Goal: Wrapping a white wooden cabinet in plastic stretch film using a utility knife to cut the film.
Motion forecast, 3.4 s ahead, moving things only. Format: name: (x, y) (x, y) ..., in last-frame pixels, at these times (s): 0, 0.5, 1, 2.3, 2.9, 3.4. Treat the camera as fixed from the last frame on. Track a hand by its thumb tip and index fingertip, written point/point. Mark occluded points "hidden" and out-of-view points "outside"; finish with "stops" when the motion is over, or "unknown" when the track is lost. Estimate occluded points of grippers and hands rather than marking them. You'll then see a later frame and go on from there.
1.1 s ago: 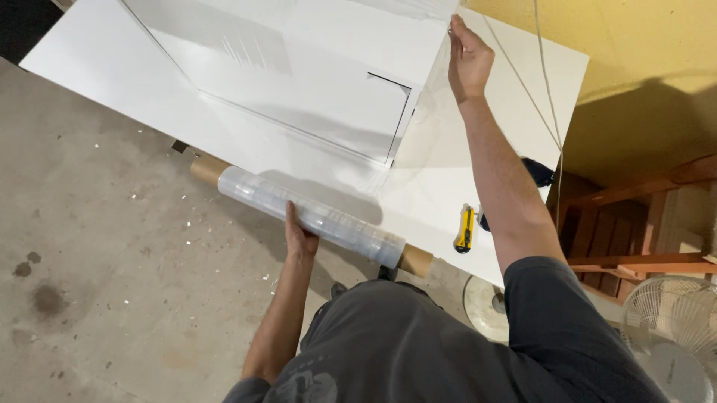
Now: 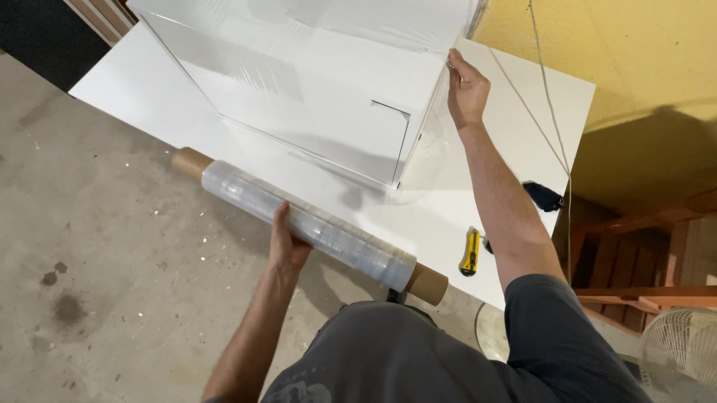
roll of clear stretch film: (307, 224) (309, 202) (314, 182) (348, 74) (358, 70) (366, 54)
left hand: (286, 201)/(296, 202) (290, 176)/(302, 179) (288, 148)/(293, 154) (314, 39)/(317, 75) (332, 79)/(336, 23) (323, 62)/(367, 28)
right hand: (452, 67)/(450, 51) (450, 67)/(448, 53) (449, 66)/(449, 52) (458, 51)/(450, 53) (445, 48)/(448, 36) (441, 41)/(443, 30)

